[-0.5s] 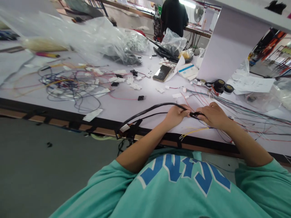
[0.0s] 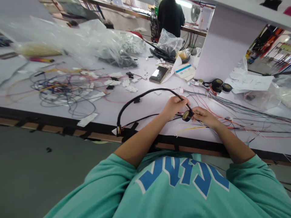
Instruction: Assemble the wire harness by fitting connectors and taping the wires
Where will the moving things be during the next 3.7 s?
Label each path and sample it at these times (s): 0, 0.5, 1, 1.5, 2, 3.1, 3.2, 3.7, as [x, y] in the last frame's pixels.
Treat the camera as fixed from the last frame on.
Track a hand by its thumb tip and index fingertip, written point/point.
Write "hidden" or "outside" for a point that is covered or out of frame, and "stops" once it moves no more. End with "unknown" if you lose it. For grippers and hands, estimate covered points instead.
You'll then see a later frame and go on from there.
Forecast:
black tape roll: [187, 116] [187, 116] [197, 113] [190, 115] [190, 117] [195, 118] [195, 119] hidden
wire harness with black connector: [186, 105] [186, 106] [185, 106] [189, 105] [189, 104] [194, 103] [194, 106] [192, 107]
left hand: [187, 101]/[188, 104] [192, 109]/[190, 111] [192, 111]/[192, 112] [196, 109]/[195, 111] [194, 107]/[193, 109] [200, 105]/[199, 105] [203, 111]/[201, 110] [199, 112]/[198, 114]
right hand: [192, 116]/[190, 114] [190, 116]/[189, 111] [196, 115]/[194, 113] [193, 112]/[194, 113] [196, 123]/[190, 125] [200, 114]/[197, 117] [199, 114]/[197, 117] [193, 125]/[189, 126]

